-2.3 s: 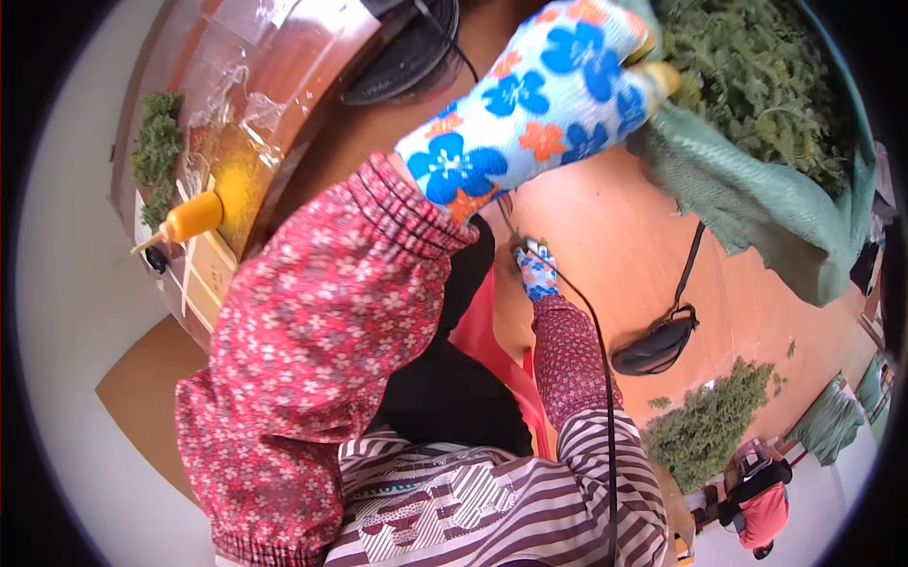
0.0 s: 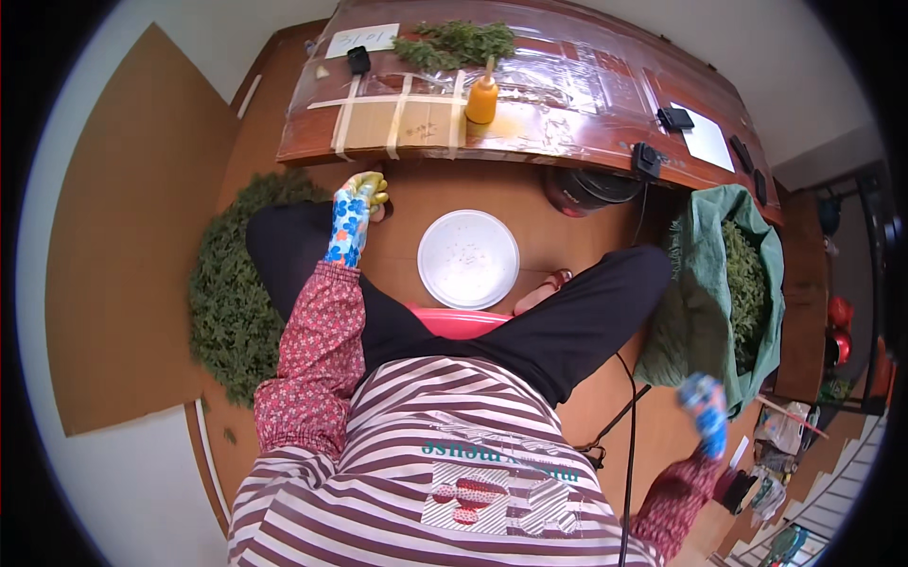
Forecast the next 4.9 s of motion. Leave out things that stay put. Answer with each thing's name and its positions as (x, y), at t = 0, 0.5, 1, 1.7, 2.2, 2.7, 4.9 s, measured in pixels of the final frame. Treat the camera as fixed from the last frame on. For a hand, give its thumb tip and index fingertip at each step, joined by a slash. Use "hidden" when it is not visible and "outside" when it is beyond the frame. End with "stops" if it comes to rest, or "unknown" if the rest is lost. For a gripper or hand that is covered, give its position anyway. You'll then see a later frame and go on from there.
red plastic stool: (457, 322) (457, 322) (457, 322) (465, 336) (458, 349) (457, 352) (462, 305)
left hand: (373, 182)/(379, 177) (367, 185)/(375, 178) (329, 234)/(339, 225) (328, 318)/(323, 319) (319, 340)/(315, 342) (322, 345)/(318, 347) (476, 131)/(452, 96)
right hand: (702, 387)/(696, 392) (633, 215)/(640, 183) (602, 136)/(592, 122) (585, 311)/(580, 302) (544, 335)/(538, 331) (548, 350)/(542, 346) (679, 375)/(671, 374)

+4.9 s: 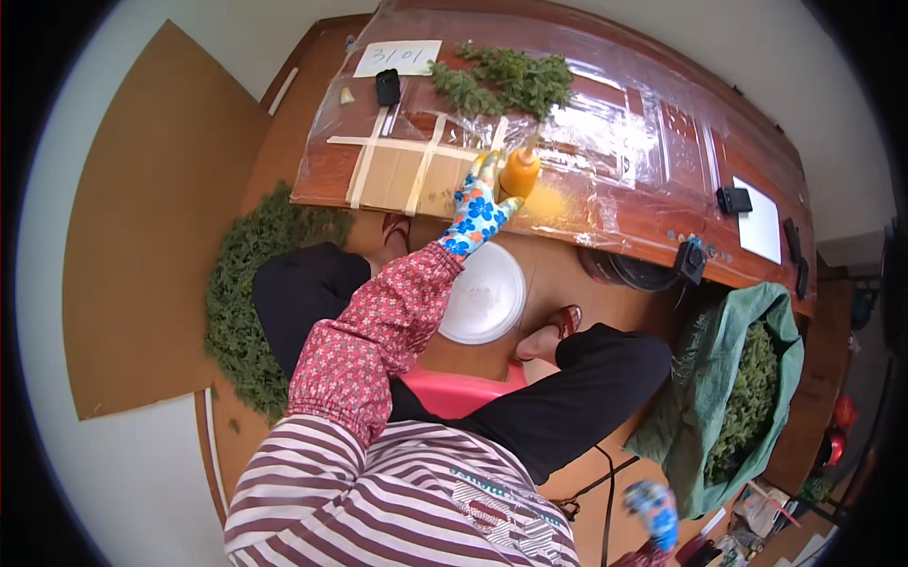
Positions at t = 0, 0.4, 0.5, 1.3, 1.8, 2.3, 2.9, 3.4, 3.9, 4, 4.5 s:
yellow squeeze bottle: (519, 174) (527, 172) (527, 172) (527, 172) (527, 172) (522, 173) (623, 168) (618, 184) (635, 260) (650, 281) (536, 304)
left hand: (518, 202)/(498, 154) (329, 254)/(335, 239) (276, 295)/(275, 276) (456, 252)/(469, 222) (497, 237)/(509, 211) (530, 193)/(487, 139) (632, 192)/(613, 149) (557, 135)/(573, 138) (547, 248)/(572, 257) (487, 291)/(504, 285) (422, 268)/(425, 258)
right hand: (656, 488)/(650, 483) (745, 322)/(748, 306) (756, 302)/(753, 287) (639, 304)/(638, 285) (627, 248)/(626, 226) (589, 211)/(590, 197) (649, 189)/(622, 172) (638, 190)/(633, 180) (655, 270)/(680, 242) (652, 292)/(692, 257) (539, 304)/(566, 273)

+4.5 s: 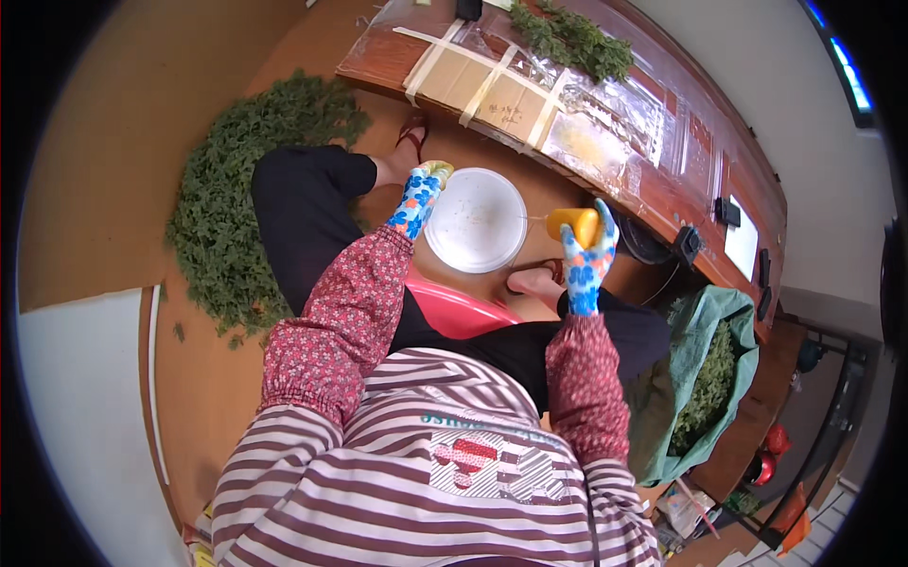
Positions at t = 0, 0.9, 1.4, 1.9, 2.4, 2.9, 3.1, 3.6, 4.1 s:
yellow squeeze bottle: (572, 227) (558, 181) (559, 184) (559, 182) (563, 185) (571, 185) (564, 187) (546, 228) (586, 259)
left hand: (448, 172)/(451, 164) (534, 196)/(554, 168) (539, 199)/(555, 170) (540, 197)/(556, 172) (547, 205)/(559, 176) (548, 213)/(565, 174) (546, 212)/(561, 178) (536, 233)/(551, 216) (531, 217)/(544, 193)
right hand: (573, 228)/(607, 206) (544, 188)/(568, 158) (543, 189)/(566, 162) (545, 185)/(565, 161) (550, 188)/(568, 164) (556, 197)/(581, 166) (551, 195)/(576, 168) (545, 241)/(568, 212) (578, 265)/(586, 256)

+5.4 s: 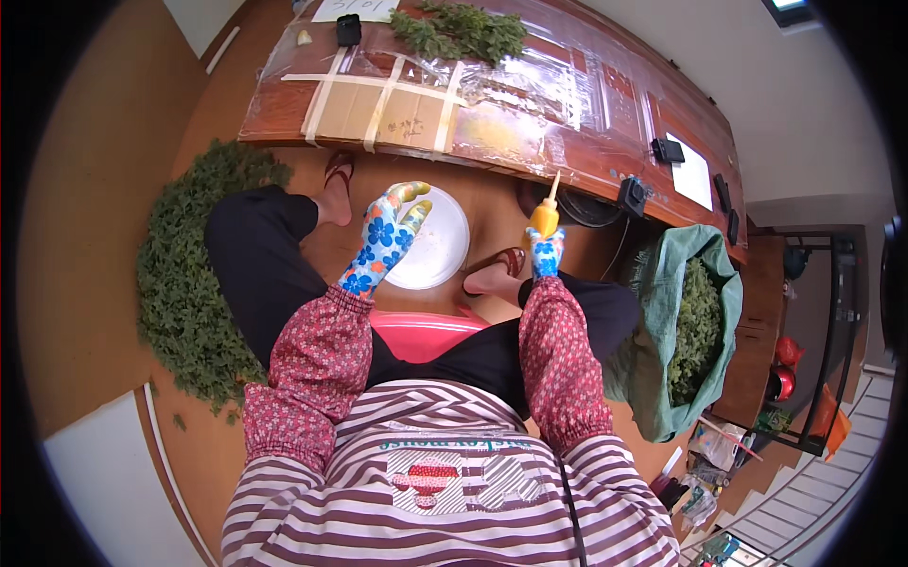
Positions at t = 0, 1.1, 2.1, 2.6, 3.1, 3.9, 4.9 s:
yellow squeeze bottle: (545, 218) (548, 205) (495, 222) (538, 209) (489, 235) (522, 224) (769, 395)
left hand: (423, 208)/(422, 191) (491, 221)/(481, 198) (502, 229)/(496, 202) (457, 218)/(454, 204) (497, 233)/(499, 213) (482, 228)/(473, 211) (404, 177)/(420, 173)
right hand: (534, 222)/(552, 220) (523, 212)/(541, 202) (480, 238)/(504, 213) (521, 212)/(535, 206) (483, 247)/(484, 222) (498, 235)/(512, 220) (780, 404)/(790, 409)

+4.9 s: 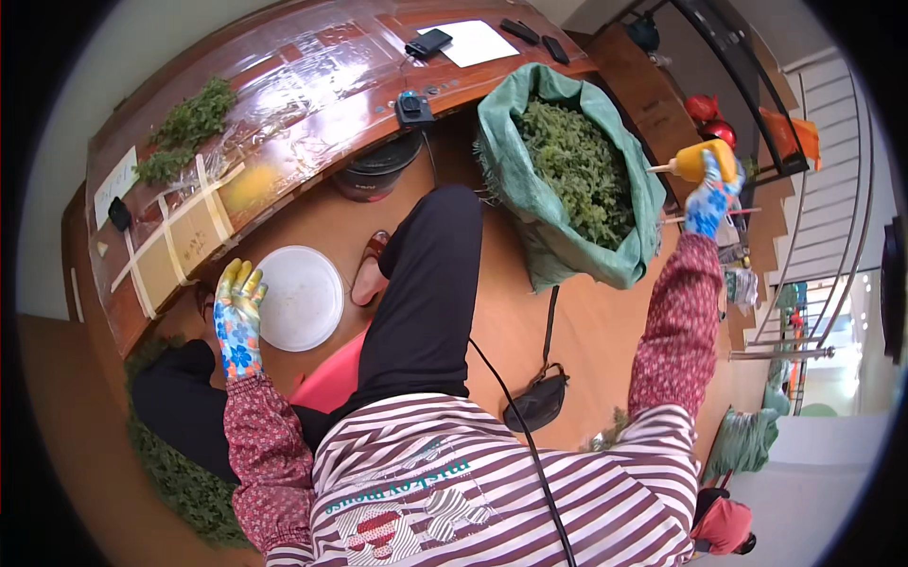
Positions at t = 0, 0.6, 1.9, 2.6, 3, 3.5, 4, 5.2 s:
yellow squeeze bottle: (704, 162) (702, 167) (587, 145) (292, 136) (334, 99) (354, 108) (358, 93) (284, 117)
small bunch of green sprigs: (163, 166) (163, 166) (163, 166) (163, 166) (167, 171) (199, 154) stops
left hand: (223, 282)/(236, 265) (211, 294)/(222, 275) (254, 277)/(263, 263) (269, 163)/(258, 143) (169, 155)/(141, 162) (152, 145)/(151, 131) (182, 194)/(184, 175) (273, 222)/(248, 201)
right hand: (723, 161)/(740, 158) (692, 149)/(710, 152) (615, 153)/(594, 137) (314, 117)/(300, 119) (360, 81)/(347, 84) (369, 96)/(363, 94) (376, 84)/(366, 86) (285, 111)/(297, 79)

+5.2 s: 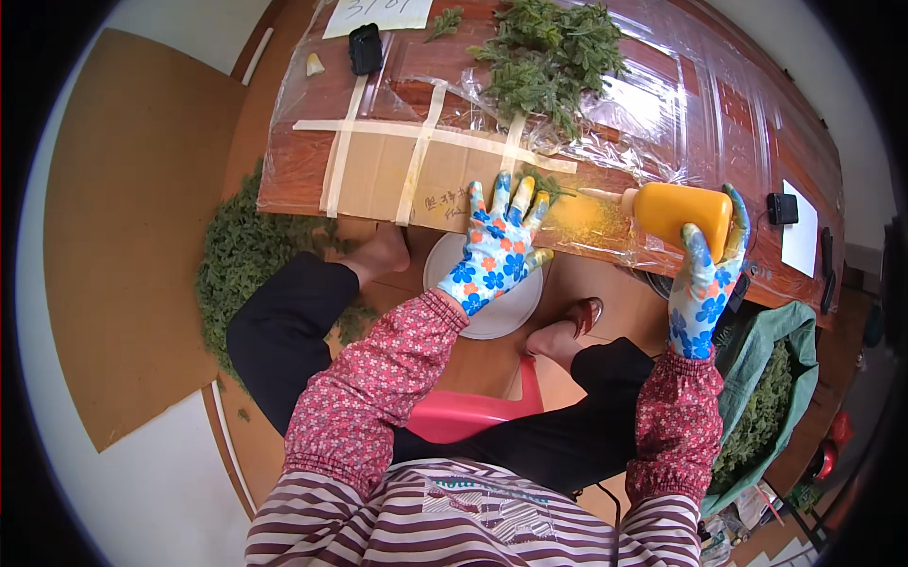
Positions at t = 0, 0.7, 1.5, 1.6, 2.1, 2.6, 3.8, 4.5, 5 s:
yellow squeeze bottle: (681, 217) (625, 218) (613, 218) (617, 219) (618, 219) (622, 221) (642, 214) (657, 220) (645, 213)
right hand: (694, 225)/(725, 190) (612, 239)/(669, 184) (603, 239)/(651, 185) (604, 240)/(654, 186) (605, 240)/(656, 186) (605, 242)/(662, 190) (639, 226)/(686, 182) (658, 227)/(701, 189) (644, 222)/(685, 182)

